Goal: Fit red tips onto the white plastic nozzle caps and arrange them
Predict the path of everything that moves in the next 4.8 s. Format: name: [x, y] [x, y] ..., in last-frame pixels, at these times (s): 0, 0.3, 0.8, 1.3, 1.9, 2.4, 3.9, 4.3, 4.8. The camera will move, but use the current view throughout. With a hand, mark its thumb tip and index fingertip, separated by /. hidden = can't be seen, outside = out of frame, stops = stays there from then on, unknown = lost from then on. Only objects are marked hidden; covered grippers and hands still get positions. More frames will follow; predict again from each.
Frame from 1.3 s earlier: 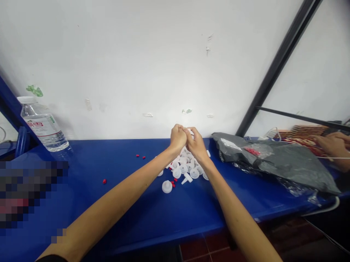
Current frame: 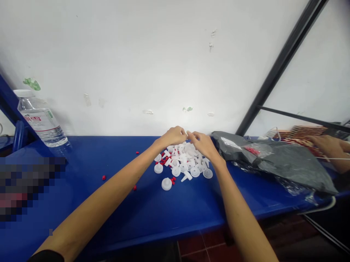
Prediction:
left hand: [185, 137]/[185, 140] [184, 133]/[184, 139] [175, 121]/[176, 130] [118, 131]/[122, 141] [127, 143]/[120, 139] [131, 143]/[117, 136] [123, 142]/[117, 138] stops
right hand: [189, 132]/[188, 141] [202, 125]/[194, 134] [207, 127]/[200, 136] unknown

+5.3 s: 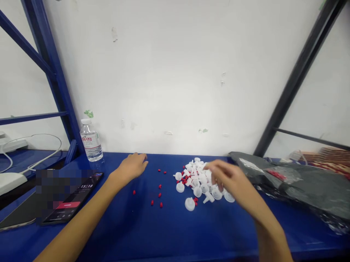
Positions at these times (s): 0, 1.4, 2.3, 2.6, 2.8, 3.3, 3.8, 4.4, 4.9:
white plastic nozzle cap: [190, 204] [170, 199] [160, 215] [160, 216] [160, 216] hidden hidden [138, 160] [138, 160]
small red tip: [134, 192] [141, 192] [150, 199] [153, 201] [156, 203] [139, 145] [138, 150] [138, 156] [138, 156]
small red tip: [160, 186] [160, 186] [160, 186] [160, 186] [160, 186] [160, 186] [160, 186] [161, 186] [172, 180]
left hand: [146, 162]/[146, 160] [143, 193]/[147, 190] [158, 203]/[161, 203] [158, 204]/[162, 202] [160, 205]/[162, 203] [139, 146]/[138, 144] [139, 156]/[139, 147] [164, 188]/[163, 187] [172, 179]/[175, 178]
right hand: [208, 167]/[204, 171] [165, 189]/[164, 194] [158, 196]/[154, 183] [156, 197]/[152, 183] [157, 196]/[152, 185] [198, 175]/[192, 173] [183, 186]/[181, 185] [178, 180]/[182, 188] [172, 183]/[180, 182]

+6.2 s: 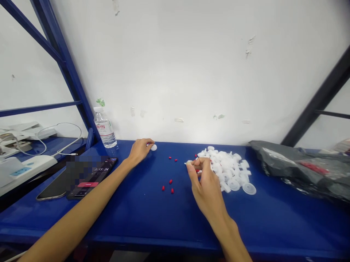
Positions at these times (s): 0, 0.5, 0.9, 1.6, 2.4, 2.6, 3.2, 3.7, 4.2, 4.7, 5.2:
white plastic nozzle cap: [189, 163] [189, 163] [188, 164] [179, 179] [183, 173] [182, 173] [183, 173] [166, 153] [165, 151] stops
small red tip: [170, 158] [170, 158] [171, 158] [175, 159] [181, 163] [181, 166] [183, 166] [166, 149] [166, 147] stops
white plastic nozzle cap: hidden hidden hidden hidden hidden hidden hidden hidden hidden [208, 177] [198, 170]
left hand: [152, 144]/[155, 144] [168, 151]/[172, 147] [170, 158]/[173, 160] [177, 158]/[177, 159] [184, 163]/[184, 164] [184, 165]/[184, 165] [185, 169]/[187, 164] [169, 151]/[169, 149] [168, 155]/[169, 157] [177, 163]/[180, 161] [183, 160]/[185, 161]
right hand: [189, 164]/[193, 167] [194, 171]/[192, 165] [192, 176]/[185, 166] [187, 178]/[180, 177] [190, 173]/[186, 174] [188, 174]/[185, 174] [189, 174]/[186, 175] [190, 172]/[186, 168] [203, 166]/[199, 164] [205, 180]/[207, 174] [199, 170]/[198, 166]

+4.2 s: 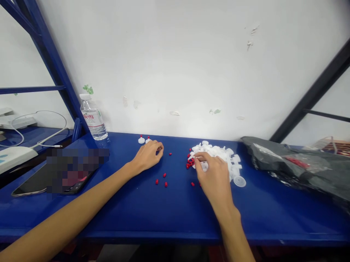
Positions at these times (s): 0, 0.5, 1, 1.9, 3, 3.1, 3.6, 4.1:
white plastic nozzle cap: hidden [201, 172] [192, 164] [186, 161] [166, 151] stops
small red tip: [170, 154] [172, 155] [176, 154] [181, 158] [166, 145] stops
white plastic nozzle cap: hidden hidden hidden hidden [195, 166] [195, 167] [189, 160] [180, 169]
small red tip: [165, 175] [165, 175] [165, 175] [165, 175] [165, 175] [165, 175] [165, 172] [170, 160]
left hand: [162, 150]/[163, 152] [171, 157]/[174, 155] [178, 154]/[179, 156] [182, 158]/[183, 157] [167, 148]/[170, 143] [171, 158]/[172, 158] [166, 172]/[167, 175] [177, 156]/[175, 155]
right hand: [197, 160]/[194, 158] [198, 174]/[200, 168] [194, 165]/[192, 160] [188, 163]/[186, 156] [196, 169]/[191, 167] [196, 167]/[194, 170] [194, 164]/[190, 160] [187, 170]/[181, 172]

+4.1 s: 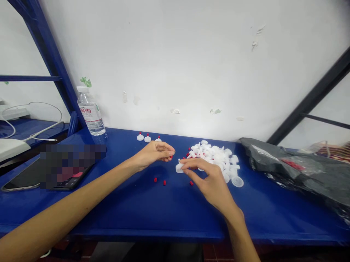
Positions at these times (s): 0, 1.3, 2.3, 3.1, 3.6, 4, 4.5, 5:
white plastic nozzle cap: [180, 167] [182, 168] [179, 165] [168, 149] [167, 144] stops
small red tip: [170, 158] [179, 159] [176, 158] [169, 144] [172, 141] stops
left hand: [176, 154]/[174, 153] [181, 159]/[181, 156] [181, 162]/[180, 159] [168, 147]/[171, 144] [167, 142]/[170, 138] [163, 147]/[163, 150] [166, 138]/[167, 139] [169, 138]/[169, 133]

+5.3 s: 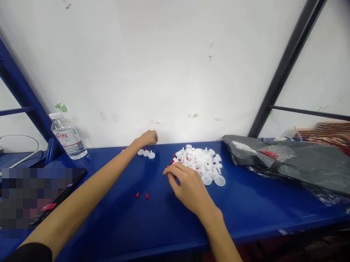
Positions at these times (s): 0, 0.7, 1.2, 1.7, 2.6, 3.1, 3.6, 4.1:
left hand: [156, 143]/[157, 143] [152, 150]/[154, 150] [153, 151]/[156, 150] [153, 152]/[156, 154] [147, 146]/[149, 145] [145, 157]/[148, 162] [165, 167]/[169, 161] [167, 170]/[169, 170]
right hand: [171, 173]/[163, 174] [170, 174]/[162, 176] [170, 175]/[161, 176] [169, 176]/[162, 177] [168, 176]/[161, 178] [171, 173]/[164, 175] [188, 167]/[188, 166] [184, 169]/[184, 170]

